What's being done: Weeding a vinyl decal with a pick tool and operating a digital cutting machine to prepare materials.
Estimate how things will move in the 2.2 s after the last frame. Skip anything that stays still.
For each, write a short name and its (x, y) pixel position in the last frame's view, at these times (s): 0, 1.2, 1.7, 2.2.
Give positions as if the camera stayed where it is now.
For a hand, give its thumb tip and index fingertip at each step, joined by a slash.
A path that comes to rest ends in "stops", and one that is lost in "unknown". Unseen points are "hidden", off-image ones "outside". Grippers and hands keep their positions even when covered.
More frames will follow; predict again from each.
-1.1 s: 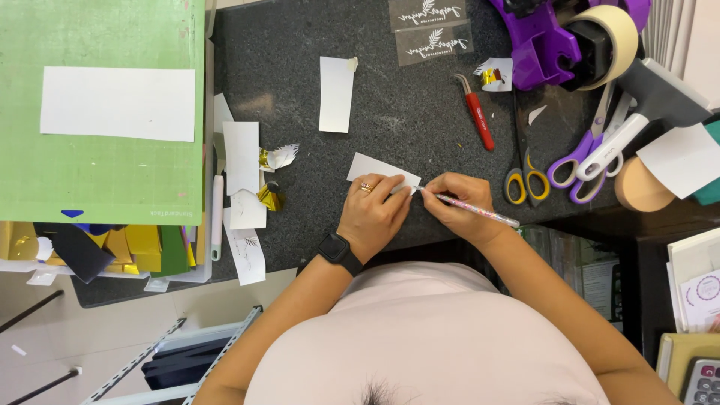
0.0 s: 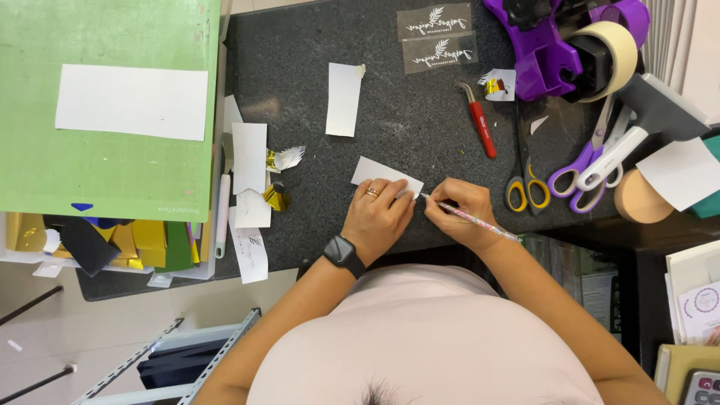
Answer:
pink patterned weeding pen: (470, 218) (456, 138) stops
left hand: (414, 200)/(412, 195) (403, 202)/(401, 200) (397, 194)/(395, 195) (389, 193)/(386, 197)
right hand: (427, 198)/(433, 205) (411, 189)/(413, 185) stops

